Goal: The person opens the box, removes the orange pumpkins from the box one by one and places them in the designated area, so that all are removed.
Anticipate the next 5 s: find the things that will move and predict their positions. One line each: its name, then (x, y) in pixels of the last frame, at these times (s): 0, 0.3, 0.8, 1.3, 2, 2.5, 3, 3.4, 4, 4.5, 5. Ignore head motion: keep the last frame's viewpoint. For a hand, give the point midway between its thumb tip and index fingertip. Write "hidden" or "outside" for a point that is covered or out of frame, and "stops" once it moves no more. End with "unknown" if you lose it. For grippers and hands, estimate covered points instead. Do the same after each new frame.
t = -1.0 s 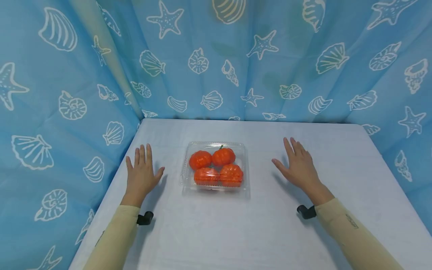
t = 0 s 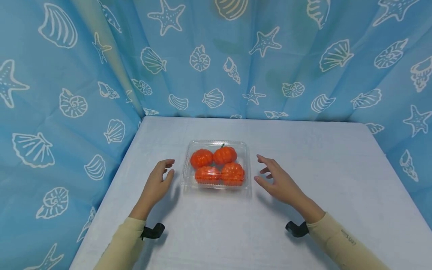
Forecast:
left hand: (179, 164) (186, 165) (194, 171) (194, 170) (192, 169) stops
right hand: (257, 166) (249, 172) (242, 174) (240, 173) (240, 174) stops

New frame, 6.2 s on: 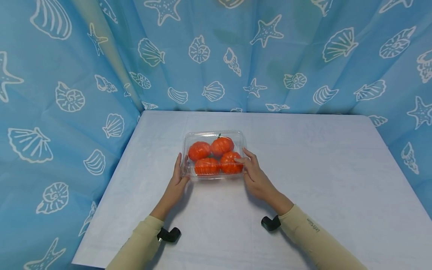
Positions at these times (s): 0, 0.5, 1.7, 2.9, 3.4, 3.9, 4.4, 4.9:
right hand: (242, 164) (243, 163) (246, 165) (244, 156) (246, 145) (247, 134) (248, 125) (248, 117)

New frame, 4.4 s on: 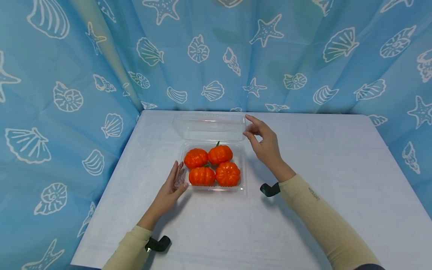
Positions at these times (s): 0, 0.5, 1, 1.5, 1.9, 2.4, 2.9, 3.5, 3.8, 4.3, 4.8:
right hand: (247, 125) (248, 117) (249, 110) (248, 108) (246, 113) (245, 119) (245, 125) (244, 129) (245, 129) (247, 131) (245, 133)

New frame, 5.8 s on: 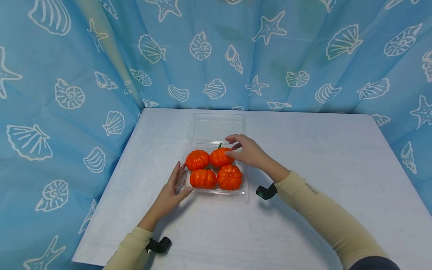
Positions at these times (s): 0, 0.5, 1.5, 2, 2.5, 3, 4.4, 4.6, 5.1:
small orange pumpkin: (222, 157) (222, 157) (222, 157) (222, 157) (222, 156) (226, 153) (243, 146) (247, 146) (260, 144)
right hand: (229, 146) (223, 152) (222, 154) (223, 155) (224, 154) (228, 152) (247, 149) (250, 148) (263, 147)

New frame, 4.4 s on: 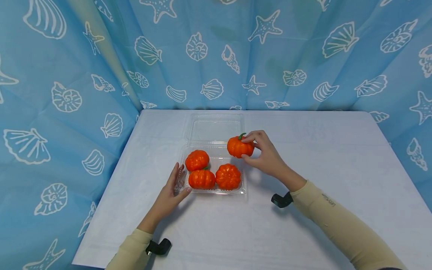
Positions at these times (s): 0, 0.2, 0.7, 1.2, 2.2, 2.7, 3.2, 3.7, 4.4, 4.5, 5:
small orange pumpkin: (240, 146) (244, 145) (257, 144) (264, 145) stops
right hand: (244, 149) (248, 148) (261, 146) (267, 147) (266, 148) (267, 147) (268, 145) (263, 142) (244, 149) (241, 151) (230, 159)

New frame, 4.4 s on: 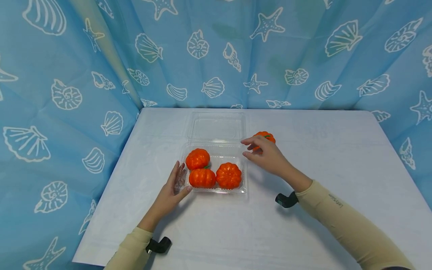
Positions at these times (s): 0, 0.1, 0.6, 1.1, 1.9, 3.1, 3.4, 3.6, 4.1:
right hand: (244, 148) (242, 151) (231, 158) (225, 165) (225, 170) (228, 164) (227, 169) stops

